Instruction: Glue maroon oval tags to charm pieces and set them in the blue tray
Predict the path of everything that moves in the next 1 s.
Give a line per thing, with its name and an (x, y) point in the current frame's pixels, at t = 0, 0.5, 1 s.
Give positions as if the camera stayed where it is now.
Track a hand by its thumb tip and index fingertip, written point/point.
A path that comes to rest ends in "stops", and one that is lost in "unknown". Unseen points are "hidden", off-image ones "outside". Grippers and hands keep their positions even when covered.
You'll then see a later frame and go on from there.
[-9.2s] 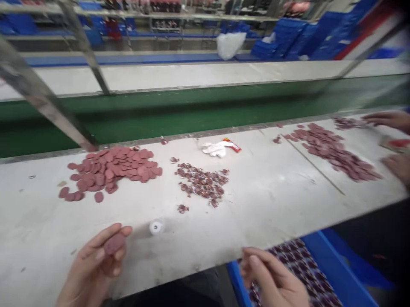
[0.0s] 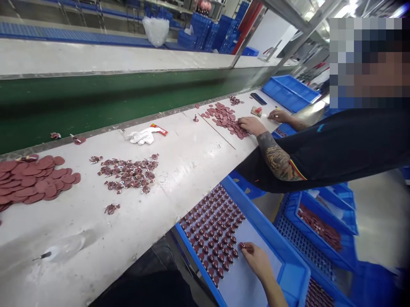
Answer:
right hand: (239, 245)/(240, 244) (239, 239)/(241, 241) (84, 235)/(51, 285)

